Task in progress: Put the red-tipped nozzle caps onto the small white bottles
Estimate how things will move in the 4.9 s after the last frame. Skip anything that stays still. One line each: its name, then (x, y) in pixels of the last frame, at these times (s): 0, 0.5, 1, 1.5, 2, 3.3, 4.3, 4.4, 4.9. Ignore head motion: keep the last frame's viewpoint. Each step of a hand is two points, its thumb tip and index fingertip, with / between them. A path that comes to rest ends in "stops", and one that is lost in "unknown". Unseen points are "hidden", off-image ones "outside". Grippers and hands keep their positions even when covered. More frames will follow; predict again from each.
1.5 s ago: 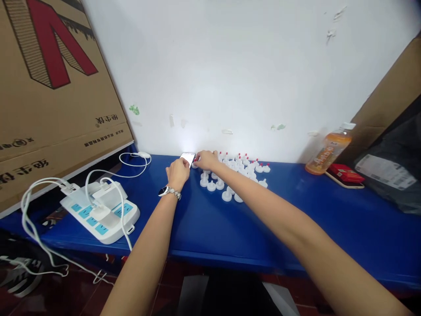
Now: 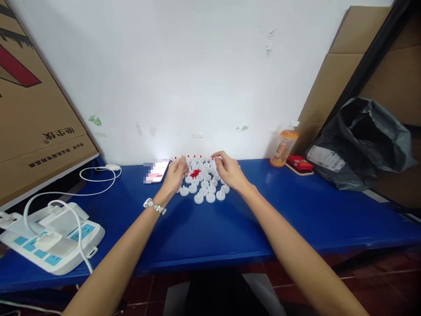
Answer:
white nozzle cap: (216, 162) (212, 165) (195, 176) (194, 184) (195, 187) hidden hidden hidden hidden
left hand: (189, 158)/(187, 170) (194, 168)/(193, 168) (191, 176)/(193, 179) (185, 178)/(186, 179) (187, 173)/(184, 172) (186, 173)/(187, 172) (185, 179)/(187, 180) stops
right hand: (214, 160)/(209, 159) (209, 168)/(210, 167) (198, 173)/(198, 174) (200, 180)/(199, 180) (199, 176)/(198, 177) (195, 178)/(193, 180) (197, 182)/(197, 183) (198, 180)/(197, 180) (204, 162)/(203, 161)

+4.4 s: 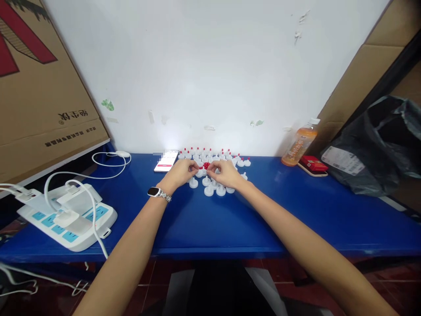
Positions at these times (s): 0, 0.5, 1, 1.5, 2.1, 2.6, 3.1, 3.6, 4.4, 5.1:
white nozzle cap: (241, 162) hidden hidden hidden (246, 156) (230, 165) (228, 163) (245, 158) (234, 170) (231, 177)
left hand: (197, 170)/(199, 169) (198, 171)/(199, 173) (206, 171)/(201, 169) (227, 180)/(227, 167) (227, 164)/(226, 161) (225, 167)/(223, 174) (230, 158)/(226, 169) (205, 144)/(203, 155) (229, 181)/(226, 180) (226, 179)/(224, 179)
right hand: (209, 171)/(207, 171) (216, 154)/(215, 152) (222, 166)/(221, 166) (236, 168)/(241, 159) (240, 154)/(238, 154) (231, 156)/(227, 162) (228, 161)/(224, 158) (239, 158)/(235, 153) (231, 169)/(228, 170) (231, 174)/(230, 176)

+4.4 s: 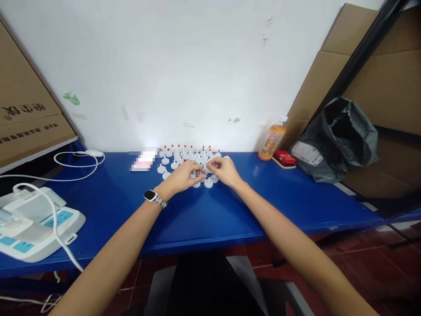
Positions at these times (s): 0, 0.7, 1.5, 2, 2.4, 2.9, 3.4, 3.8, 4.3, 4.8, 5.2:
white nozzle cap: (226, 159) (226, 159) (227, 157) (210, 158) (205, 167) (202, 168) (203, 164) (201, 164) (213, 167) (213, 163) (219, 161)
left hand: (206, 177)/(204, 177) (204, 176)/(202, 176) (214, 169)/(213, 173) (208, 165)/(208, 163) (204, 166)/(201, 169) (198, 160)/(195, 171) (200, 154)/(195, 168) (201, 150)/(192, 167) (187, 145)/(177, 161) (191, 153)/(190, 154) (190, 163)/(193, 164)
right hand: (208, 166)/(207, 167) (209, 171)/(208, 173) (226, 157)/(228, 153) (211, 157)/(206, 154) (202, 172)/(198, 147) (200, 171)/(198, 166) (202, 172)/(201, 161) (200, 173)/(201, 165) (212, 161)/(212, 168) (209, 163)/(209, 164) (219, 160)/(216, 161)

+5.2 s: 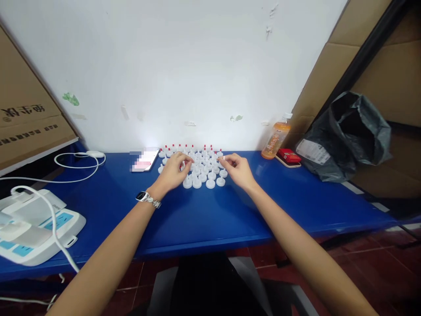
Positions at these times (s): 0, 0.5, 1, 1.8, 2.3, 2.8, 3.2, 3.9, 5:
white nozzle cap: (221, 160) (221, 165) (213, 173) hidden hidden hidden hidden hidden hidden
white nozzle cap: hidden (220, 154) (220, 154) (223, 149) (205, 168) (202, 171) (214, 158) (217, 157) (213, 164)
left hand: (191, 163)/(194, 164) (213, 176)/(215, 175) (207, 176)/(208, 177) (203, 167)/(204, 173) (201, 166)/(198, 171) (200, 160)/(195, 172) (181, 150)/(180, 157) (193, 164)/(193, 167) (203, 175)/(201, 176)
right hand: (220, 159)/(218, 161) (223, 164)/(220, 164) (216, 172)/(212, 172) (218, 150)/(217, 150) (201, 169)/(201, 170) (195, 175)/(194, 173) (208, 161)/(210, 157) (214, 157)/(214, 159) (213, 162)/(210, 165)

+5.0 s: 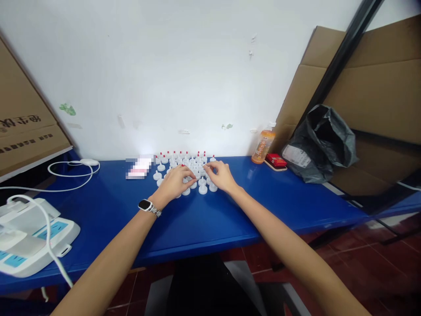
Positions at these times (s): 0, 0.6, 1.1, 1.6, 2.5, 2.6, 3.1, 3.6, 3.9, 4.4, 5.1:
white nozzle cap: (213, 159) (211, 158) (200, 162) (205, 169) (206, 161) (205, 160) (205, 167) (203, 171) (205, 173) (203, 177) hidden
left hand: (197, 180)/(195, 181) (205, 164)/(201, 172) (191, 160)/(193, 155) (199, 170)/(198, 176) (175, 149)/(175, 163) (179, 153)/(178, 162) (185, 167)/(186, 168) (199, 181)/(197, 182) (204, 179)/(200, 178) (198, 178)/(195, 180) (198, 174)/(195, 176)
right hand: (206, 167)/(204, 170) (212, 156)/(213, 157) (204, 157)/(201, 159) (202, 158)/(201, 162) (202, 163)/(202, 159) (202, 162)/(203, 159) (205, 166)/(205, 167) (205, 171)/(203, 171) (206, 171)/(204, 171) (204, 175)/(204, 177) (203, 158)/(205, 157)

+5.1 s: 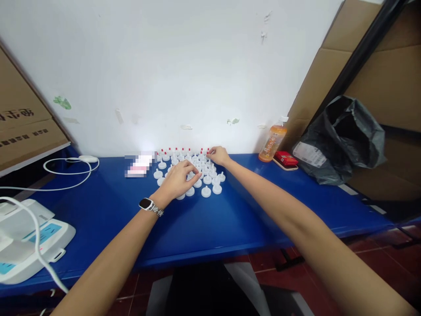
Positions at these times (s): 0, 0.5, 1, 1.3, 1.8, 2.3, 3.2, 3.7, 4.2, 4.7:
white nozzle cap: (209, 155) (202, 157) (200, 168) (199, 168) (205, 170) (197, 166) (209, 168) (204, 180) (198, 181) hidden
left hand: (201, 175)/(198, 177) (199, 169)/(200, 165) (196, 164)/(195, 170) (196, 163)/(191, 174) (198, 165)/(196, 175) (190, 156)/(184, 173) (193, 169)/(192, 172) (195, 180)/(193, 182) stops
right hand: (207, 156)/(209, 155) (205, 151)/(204, 151) (196, 171)/(195, 166) (194, 175)/(195, 169) (204, 161)/(202, 165) (198, 173)/(200, 164) (205, 170)/(206, 167) (206, 182)/(204, 181) (199, 179)/(198, 180) (199, 182)/(198, 184)

